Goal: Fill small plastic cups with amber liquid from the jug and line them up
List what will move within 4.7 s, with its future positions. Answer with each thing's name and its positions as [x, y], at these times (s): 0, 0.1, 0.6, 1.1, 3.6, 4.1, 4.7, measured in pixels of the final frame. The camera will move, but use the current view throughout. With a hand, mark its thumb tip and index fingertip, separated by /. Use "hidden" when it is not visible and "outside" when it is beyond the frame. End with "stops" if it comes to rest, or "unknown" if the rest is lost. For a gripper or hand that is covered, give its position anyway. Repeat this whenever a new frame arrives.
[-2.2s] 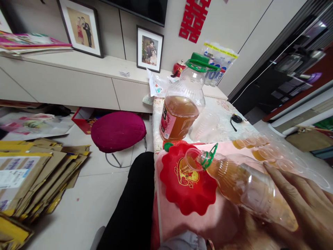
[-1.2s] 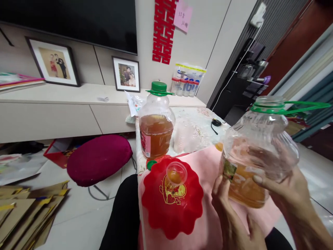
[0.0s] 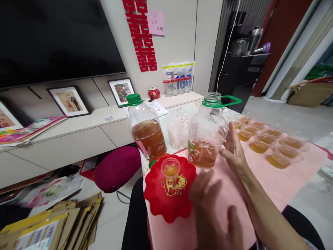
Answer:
small clear plastic cup: [171, 169] [170, 169] [169, 169] [182, 177] [234, 139] stops
left hand: [218, 202]/[212, 179] [194, 187]/[175, 166] [179, 172]/[154, 154] [193, 180]/[163, 155] unknown
right hand: [218, 148]/[229, 123] [235, 142]/[240, 124] [267, 145]/[264, 147] [207, 171]/[210, 180] [243, 132]/[238, 133] [242, 134]/[237, 135] [240, 142]/[235, 146]

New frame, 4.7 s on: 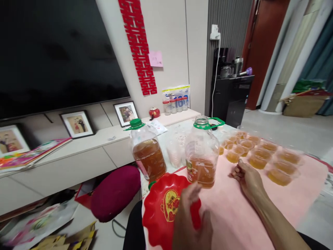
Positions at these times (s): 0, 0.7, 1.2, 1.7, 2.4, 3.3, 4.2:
small clear plastic cup: hidden hidden hidden hidden hidden [172, 155] [170, 187]
left hand: [200, 209]/[193, 185] [188, 144]/[186, 143] [184, 155]/[185, 149] [188, 150]/[186, 146] unknown
right hand: [238, 158]/[234, 162] [232, 160]/[232, 167] [229, 161]/[231, 168] [229, 162]/[231, 168] [229, 162]/[231, 168] [229, 162]/[230, 168] [223, 164]/[221, 160]

